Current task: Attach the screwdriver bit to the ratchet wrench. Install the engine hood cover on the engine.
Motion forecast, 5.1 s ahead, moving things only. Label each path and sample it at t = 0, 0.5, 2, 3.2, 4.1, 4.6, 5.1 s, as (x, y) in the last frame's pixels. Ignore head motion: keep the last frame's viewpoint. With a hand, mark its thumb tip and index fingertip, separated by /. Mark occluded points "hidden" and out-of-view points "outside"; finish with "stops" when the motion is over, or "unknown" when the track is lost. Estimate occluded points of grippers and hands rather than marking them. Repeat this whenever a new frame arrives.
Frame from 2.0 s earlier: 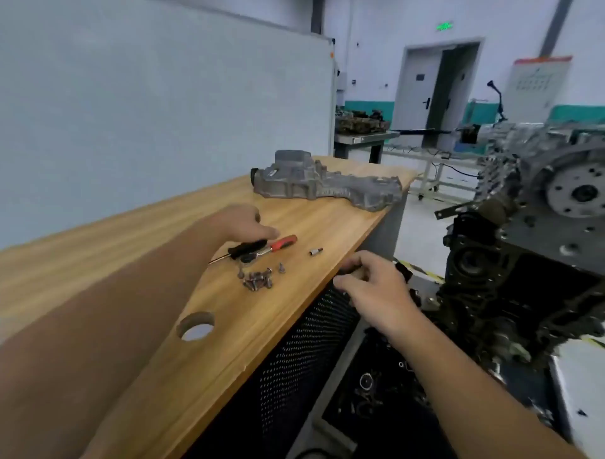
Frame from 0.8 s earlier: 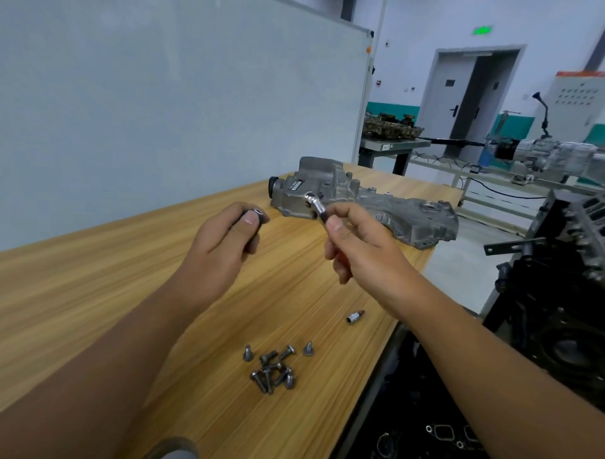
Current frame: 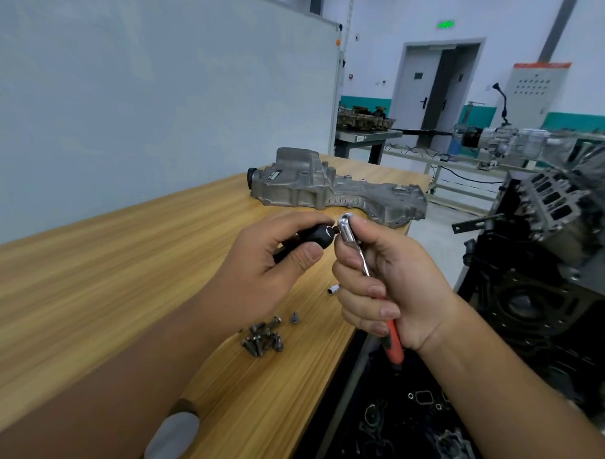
red-handled ratchet wrench: (368, 279) (378, 289) (545, 357) (479, 391) (420, 380) (442, 378) (325, 244)
black-handled screwdriver extension: (293, 244) (294, 252) (483, 332) (442, 299) (410, 271) (421, 267) (252, 242)
small silver socket bit: (333, 290) (333, 290) (333, 290) (355, 250) (338, 215) (361, 227) (228, 216)
left hand: (319, 241)/(331, 217) (327, 247)/(340, 227) (484, 308)/(481, 321) (346, 247)/(359, 253) (350, 216)/(357, 222) (357, 213)/(364, 222) (249, 236)/(250, 236)
right hand: (346, 216)/(357, 263) (356, 224)/(367, 276) (529, 305)/(549, 365) (491, 313)/(477, 337) (448, 282)/(446, 320) (449, 284)/(439, 297) (255, 249)/(274, 248)

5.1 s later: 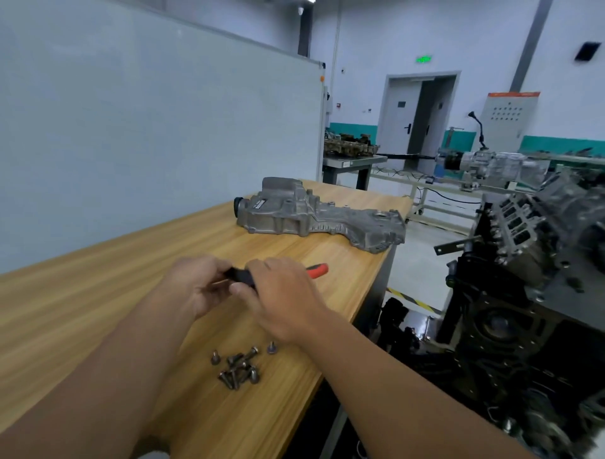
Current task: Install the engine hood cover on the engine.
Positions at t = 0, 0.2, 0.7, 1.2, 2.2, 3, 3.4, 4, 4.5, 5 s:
red-handled ratchet wrench: (304, 274) (238, 303) (266, 273) (266, 273) (266, 273) (266, 273) (266, 273) hidden hidden hidden
black-handled screwdriver extension: (233, 274) (208, 279) hidden hidden (206, 277) hidden hidden hidden hidden hidden
small silver socket bit: (207, 250) (174, 247) hidden hidden hidden hidden hidden hidden hidden hidden
gray cast-metal engine cover: (317, 216) (317, 216) (322, 209) (332, 221) (362, 225) hidden hidden hidden outside outside
left hand: (231, 268)/(232, 268) (204, 273)/(198, 274) (294, 198)/(280, 200) (272, 198)/(256, 210) (279, 159)/(265, 155) unknown
right hand: (234, 282)/(254, 280) (230, 281)/(240, 277) (343, 226)/(352, 207) (372, 228)/(385, 230) (425, 270)/(454, 274) unknown

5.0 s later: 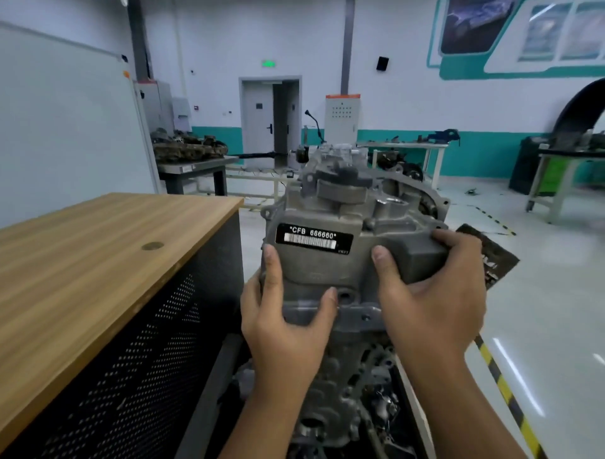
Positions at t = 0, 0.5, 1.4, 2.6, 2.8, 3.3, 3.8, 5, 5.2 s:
gray cast-metal engine cover: (342, 317) (348, 307) (340, 301) (326, 293) (328, 293) (337, 297) (333, 289) (327, 295) (322, 296)
left hand: (333, 291)/(264, 246) (310, 272)/(263, 234) (294, 270)/(258, 230) (279, 251)/(259, 245) (279, 252)/(260, 245) (288, 261)/(265, 245) (314, 402)/(311, 421) (278, 361)/(284, 385) (257, 335)/(232, 340)
right hand: (376, 250)/(433, 234) (384, 229)/(439, 209) (364, 231)/(413, 213) (356, 231)/(395, 217) (361, 231)/(402, 216) (377, 263)/(446, 230) (380, 260)/(444, 227) (365, 264)/(431, 219) (359, 260)/(421, 214)

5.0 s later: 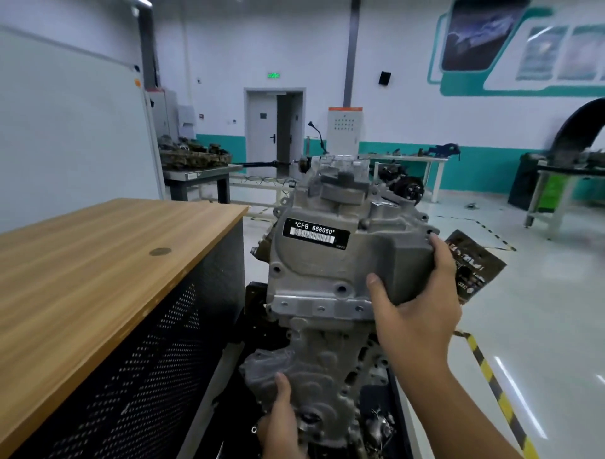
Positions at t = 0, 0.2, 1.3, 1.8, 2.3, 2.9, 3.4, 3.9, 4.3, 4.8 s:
gray cast-metal engine cover: (333, 309) (328, 309) (341, 315) (341, 327) (341, 349) (344, 334) (343, 332) (339, 318) stops
left hand: (281, 374)/(286, 398) (262, 346)/(237, 351) (369, 206)/(324, 174) (367, 211)/(320, 178) (371, 214)/(324, 183) (261, 418)/(282, 425) (293, 406)/(281, 410) (301, 402)/(284, 404) (298, 400)/(283, 415) (351, 240)/(287, 185)
right hand: (370, 278)/(434, 237) (365, 274)/(424, 232) (370, 192)/(380, 205) (366, 222)/(390, 224) (410, 299)/(479, 284) (393, 296)/(453, 283) (398, 307)/(462, 288) (384, 288)/(443, 280) (379, 290)/(438, 279) (382, 285)/(434, 262)

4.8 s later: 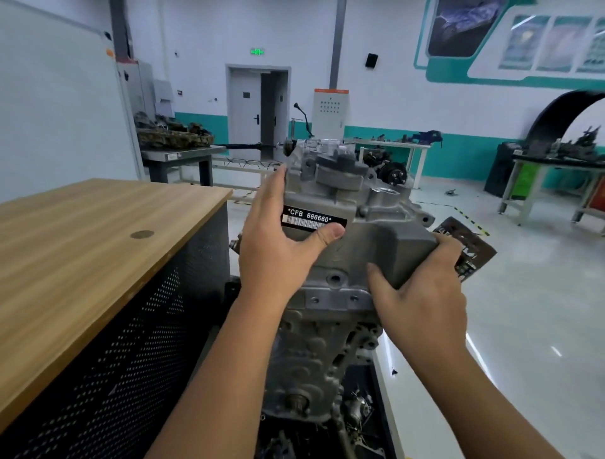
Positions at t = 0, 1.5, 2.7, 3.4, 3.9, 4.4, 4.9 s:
gray cast-metal engine cover: (328, 299) (324, 295) (326, 296) (328, 294) (324, 297) (318, 292) (323, 293)
left hand: (342, 222)/(279, 165) (359, 213)/(305, 145) (369, 202)/(327, 150) (366, 194)/(308, 140) (300, 339)/(295, 368) (312, 353)/(290, 374) (314, 355)/(267, 368)
right hand: (370, 265)/(420, 243) (366, 258)/(411, 271) (337, 359)/(307, 369) (377, 229)/(416, 221) (366, 256)/(429, 235) (362, 247)/(421, 226) (364, 244)/(416, 220)

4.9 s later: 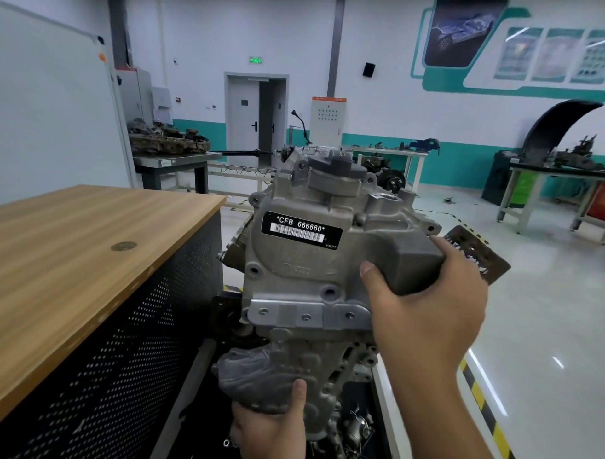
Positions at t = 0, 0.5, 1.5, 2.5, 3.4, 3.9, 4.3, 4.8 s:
left hand: (309, 386)/(256, 399) (309, 389)/(219, 392) (305, 381)/(218, 384) (301, 356)/(254, 327) (369, 206)/(313, 142) (369, 207)/(313, 148) (347, 207)/(318, 154) (351, 207)/(318, 164)
right hand: (366, 264)/(426, 237) (363, 187)/(348, 178) (339, 238)/(354, 172) (354, 242)/(389, 181) (400, 326)/(406, 356) (359, 316)/(330, 330) (347, 317)/(340, 317) (338, 318)/(331, 324)

